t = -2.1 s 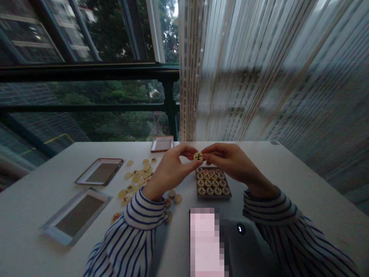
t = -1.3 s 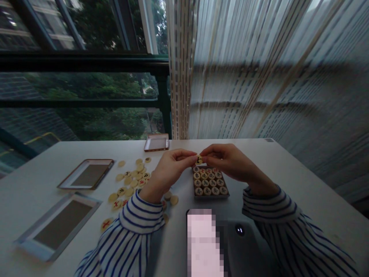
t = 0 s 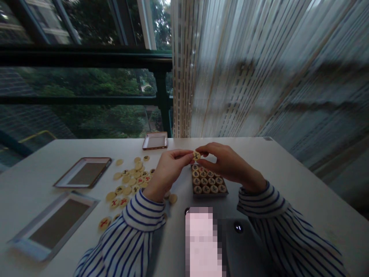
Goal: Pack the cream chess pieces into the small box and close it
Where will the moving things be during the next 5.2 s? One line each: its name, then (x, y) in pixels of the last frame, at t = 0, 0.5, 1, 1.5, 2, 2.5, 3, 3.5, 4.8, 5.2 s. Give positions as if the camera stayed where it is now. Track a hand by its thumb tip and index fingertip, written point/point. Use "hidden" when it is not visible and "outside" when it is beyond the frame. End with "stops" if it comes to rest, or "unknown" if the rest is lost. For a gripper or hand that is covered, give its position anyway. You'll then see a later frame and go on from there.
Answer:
cream chess piece with black character: (196, 156) (197, 156) (198, 155) (203, 160) (203, 166) stops
left hand: (196, 155)/(196, 153) (195, 155)/(196, 153) (193, 156)/(192, 151) (192, 160)/(191, 155) (189, 160)/(188, 154) stops
right hand: (199, 161)/(195, 152) (198, 161)/(195, 153) (200, 160)/(197, 152) (204, 163)/(204, 161) (204, 168)/(204, 166) (205, 168)/(205, 168) (206, 167)/(207, 169) (205, 167)/(203, 167) stops

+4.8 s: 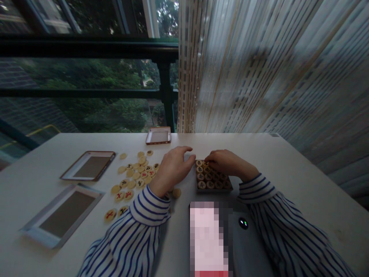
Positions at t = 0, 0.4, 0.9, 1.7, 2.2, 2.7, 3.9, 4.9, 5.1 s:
cream chess piece with black cross-like character: (123, 211) (123, 211) (123, 211) (123, 211) (123, 211) (123, 211) (124, 211) (122, 208) (127, 203)
left hand: (194, 155)/(191, 149) (194, 155)/(191, 149) (191, 151)/(190, 145) (149, 147)/(149, 140) (103, 187)/(109, 180) (115, 210)/(118, 201) (124, 216)/(124, 206) (121, 213)/(120, 203) (127, 209)/(126, 199)
right hand: (211, 163)/(205, 164) (210, 164)/(205, 164) (212, 154)/(208, 155) (199, 161)/(194, 160) (180, 185)/(176, 181) (153, 200)/(150, 197) (137, 213)/(138, 210) (152, 208)/(149, 203) (160, 199)/(156, 194)

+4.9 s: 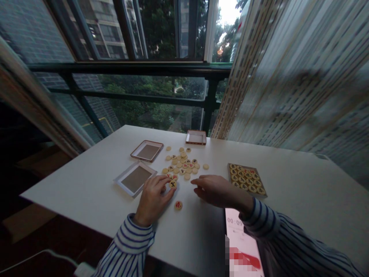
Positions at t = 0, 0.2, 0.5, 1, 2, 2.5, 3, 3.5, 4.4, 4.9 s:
cream chess piece with black cross-like character: (173, 185) (178, 182) (190, 178) (215, 164) (249, 150) (250, 154) (253, 156) stops
left hand: (173, 187)/(172, 181) (178, 186)/(177, 178) (190, 182)/(188, 174) (215, 167)/(214, 160) (250, 154)/(248, 147) (252, 158)/(250, 152) (253, 156)/(252, 155) (250, 154)/(249, 152) (251, 153)/(248, 156) (253, 155)/(252, 156)
right hand: (197, 190)/(192, 186) (204, 184)/(199, 181) (215, 179)/(208, 175) (234, 168)/(226, 162) (261, 156)/(253, 153) (255, 156)/(250, 155) (256, 156)/(249, 155) (255, 156)/(250, 153) (255, 156)/(249, 153) (256, 154)/(252, 153)

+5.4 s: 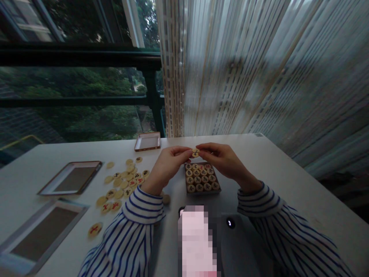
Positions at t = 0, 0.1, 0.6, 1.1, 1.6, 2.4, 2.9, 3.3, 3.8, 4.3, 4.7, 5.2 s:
cream chess piece with black cross-like character: (195, 152) (195, 152) (196, 152) (195, 152) (193, 153) (201, 161) (202, 164) stops
left hand: (195, 151)/(195, 152) (195, 151)/(196, 152) (195, 152)/(196, 150) (195, 151)/(195, 151) (193, 151)/(194, 151) (188, 156)/(185, 154) (186, 158)/(184, 155) stops
right hand: (199, 153)/(195, 148) (199, 153)/(195, 148) (198, 154)/(194, 148) (199, 157)/(192, 149) (195, 157)/(190, 150) (201, 163)/(201, 161) (203, 165)/(202, 164) (204, 167)/(202, 165) stops

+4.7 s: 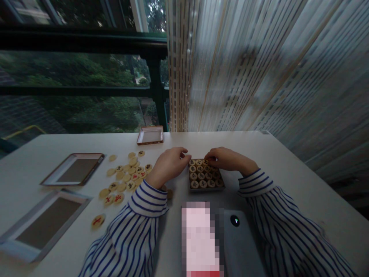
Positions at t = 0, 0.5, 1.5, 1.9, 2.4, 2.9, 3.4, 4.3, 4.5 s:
left hand: (191, 155)/(188, 152) (191, 155)/(188, 152) (182, 149)/(181, 146) (168, 140)/(167, 139) (153, 141)/(153, 140) (135, 146)/(136, 141) (132, 151)/(133, 145) (142, 154)/(140, 148) (143, 156)/(141, 149)
right hand: (210, 162)/(205, 163) (211, 162)/(205, 163) (211, 146)/(206, 144) (208, 147)/(203, 146) (204, 149)/(199, 146) (192, 142)/(190, 139) (170, 138)/(168, 138) (154, 145)/(153, 146) (154, 146)/(153, 148)

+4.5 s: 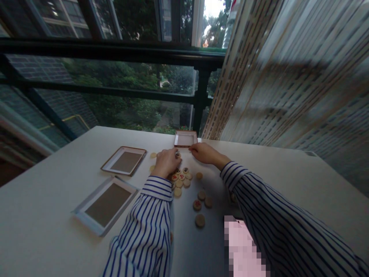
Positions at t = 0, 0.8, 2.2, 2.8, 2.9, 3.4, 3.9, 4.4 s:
cream chess piece with dense dark character: (178, 155) (179, 154) (190, 141) (205, 143) (208, 145) (220, 154) (236, 165) (249, 161)
left hand: (180, 158)/(178, 152) (180, 156)/(180, 153) (191, 143)/(191, 134) (206, 146)/(208, 137) (209, 149)/(211, 139) (222, 157)/(225, 147) (238, 170)/(242, 159) (252, 167)/(248, 150)
right hand: (192, 151)/(189, 152) (194, 155)/(190, 156) (211, 150)/(203, 148) (227, 155)/(219, 151) (230, 156)/(221, 152) (242, 161)/(234, 158) (244, 165)/(241, 164) (258, 159)/(256, 158)

